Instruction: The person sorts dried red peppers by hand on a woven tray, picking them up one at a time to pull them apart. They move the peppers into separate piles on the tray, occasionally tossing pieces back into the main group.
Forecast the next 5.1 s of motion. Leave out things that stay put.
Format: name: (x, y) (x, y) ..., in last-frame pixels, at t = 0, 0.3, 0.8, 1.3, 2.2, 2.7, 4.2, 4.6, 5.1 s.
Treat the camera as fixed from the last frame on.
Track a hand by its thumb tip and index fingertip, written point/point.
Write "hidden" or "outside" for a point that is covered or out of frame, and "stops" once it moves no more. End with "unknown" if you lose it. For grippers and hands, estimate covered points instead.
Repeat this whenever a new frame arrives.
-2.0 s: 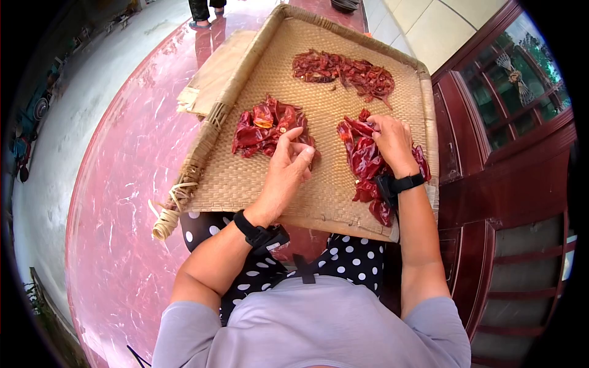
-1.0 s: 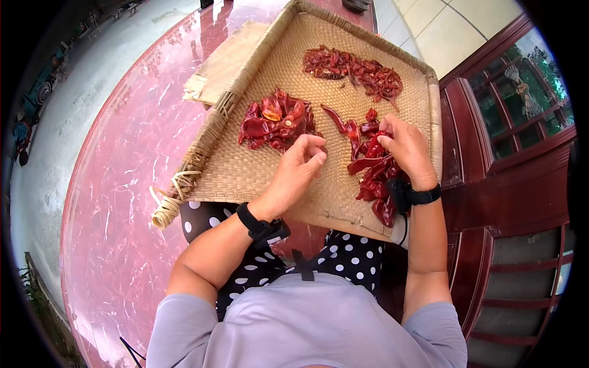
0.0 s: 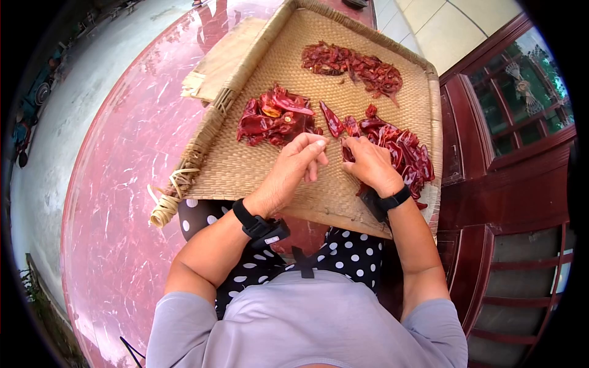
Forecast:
short dried red pepper: (348, 152) (353, 150) (296, 85) stops
dried red pepper: hidden hidden (353, 124) (326, 145) (319, 136) (261, 149) stops
dried red pepper: hidden hidden hidden hidden hidden (343, 135) (263, 161) stops
left hand: (321, 142)/(328, 143) (323, 150)/(328, 148) (322, 149)/(323, 143) (308, 133)/(312, 125) (310, 129)/(312, 135) (327, 145)/(324, 130) (306, 139)/(312, 129) (324, 154)/(328, 149) (334, 224)/(331, 222)
right hand: (348, 161)/(349, 146) (359, 154)/(356, 149) (356, 131)/(361, 114) (357, 135)/(355, 132) (343, 138)/(350, 135) (346, 149)/(355, 135) (374, 144)/(368, 131) (370, 135)/(371, 129) (285, 170)/(279, 161)

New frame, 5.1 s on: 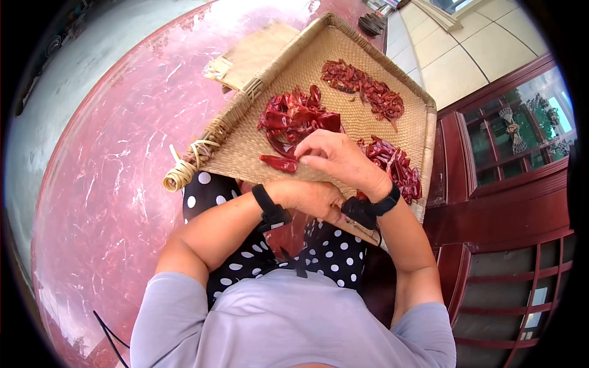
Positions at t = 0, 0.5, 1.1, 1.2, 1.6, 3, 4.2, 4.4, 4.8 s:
left hand: (337, 219)/(333, 218) (327, 221)/(336, 222) (345, 205)/(351, 203) (343, 208)/(347, 206) (350, 203)/(351, 191) (351, 191)/(356, 182) (349, 175)/(353, 163) (347, 186)/(352, 178) (344, 189)/(346, 183)
right hand: (307, 161)/(301, 152) (347, 176)/(345, 164) (369, 190)/(374, 175) (366, 177)/(374, 160) (373, 170)/(383, 153) (395, 203)/(399, 193) (374, 213)/(383, 194) (376, 208)/(384, 189) (387, 194)/(395, 185)

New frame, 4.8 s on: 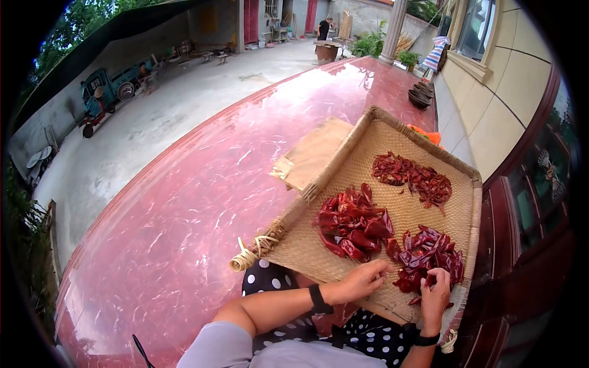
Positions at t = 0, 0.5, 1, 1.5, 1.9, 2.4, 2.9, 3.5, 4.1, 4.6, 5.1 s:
wrinkled dried red pepper: (429, 279) (403, 267) (365, 225) (350, 228) (350, 228) (350, 228) (350, 228) hidden hidden hidden hidden
dried red pepper: hidden hidden hidden (418, 299) (433, 274) (376, 226) (375, 218) (375, 218) hidden hidden hidden
dried red pepper: hidden hidden hidden hidden hidden (415, 280) (411, 279) (351, 215) (333, 220) stops
dried red pepper: hidden hidden hidden hidden hidden hidden hidden (439, 304) (407, 283) (371, 217) (364, 221)
dried red pepper: hidden hidden hidden hidden hidden hidden hidden hidden hidden (445, 285) (432, 283)
left hand: (382, 280)/(385, 275) (394, 273)/(393, 271) (384, 258)/(374, 221) (382, 258)/(383, 238) (390, 279)/(395, 271) (377, 238)/(360, 216) (392, 276)/(397, 257) (374, 236)/(361, 208) (396, 287)/(403, 268) (372, 239)/(355, 204) (397, 288)/(407, 265)
right hand: (425, 281)/(432, 272) (403, 267)/(411, 254) (417, 295)/(428, 280) (431, 306)/(426, 290) (426, 285)/(441, 273) (422, 284)/(430, 272) (416, 286)/(423, 278) (445, 308)/(446, 295) (406, 291)/(415, 281) (440, 291)/(452, 278) (425, 283)/(432, 277)

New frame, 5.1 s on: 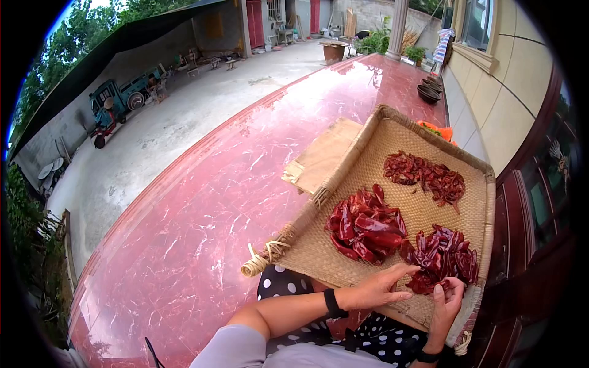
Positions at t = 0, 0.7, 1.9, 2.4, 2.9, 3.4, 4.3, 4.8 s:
dried red pepper: (444, 286) (392, 217) (405, 244) (405, 244) (405, 244) (405, 244) (405, 244) hidden
dried red pepper: hidden hidden (409, 262) (353, 218) stops
dried red pepper: hidden hidden hidden hidden hidden (446, 280) (418, 276) (388, 223)
left hand: (408, 291)/(419, 267) (392, 243)/(392, 225) (409, 286)/(413, 275) (386, 236)/(359, 202) (407, 274)/(410, 258) (385, 236)/(369, 209) (407, 270)/(410, 263) (398, 258)/(400, 239)
right hand: (438, 285)/(445, 279) (442, 297)/(456, 279) (412, 284)/(420, 270) (445, 281)/(455, 271) (447, 279)/(450, 273) (441, 286)/(451, 273) (430, 280)/(427, 274) (438, 282)/(442, 276)

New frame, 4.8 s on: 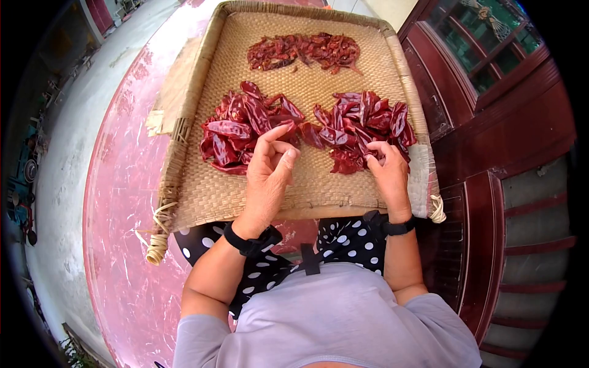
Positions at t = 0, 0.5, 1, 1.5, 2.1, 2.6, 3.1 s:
dried red pepper: hidden hidden (379, 144) (302, 104) stops
left hand: (294, 151)/(287, 126) (320, 165)/(325, 151) (285, 145)/(284, 121) (309, 168)/(315, 156) (309, 169)/(314, 160) (310, 169)/(317, 164) (313, 171)/(319, 167)
right hand: (370, 156)/(371, 146) (343, 172)/(353, 142) (377, 158)/(385, 141) (391, 131)/(395, 110) (403, 133)/(407, 105) (398, 119)/(396, 100) (372, 118)/(371, 102)

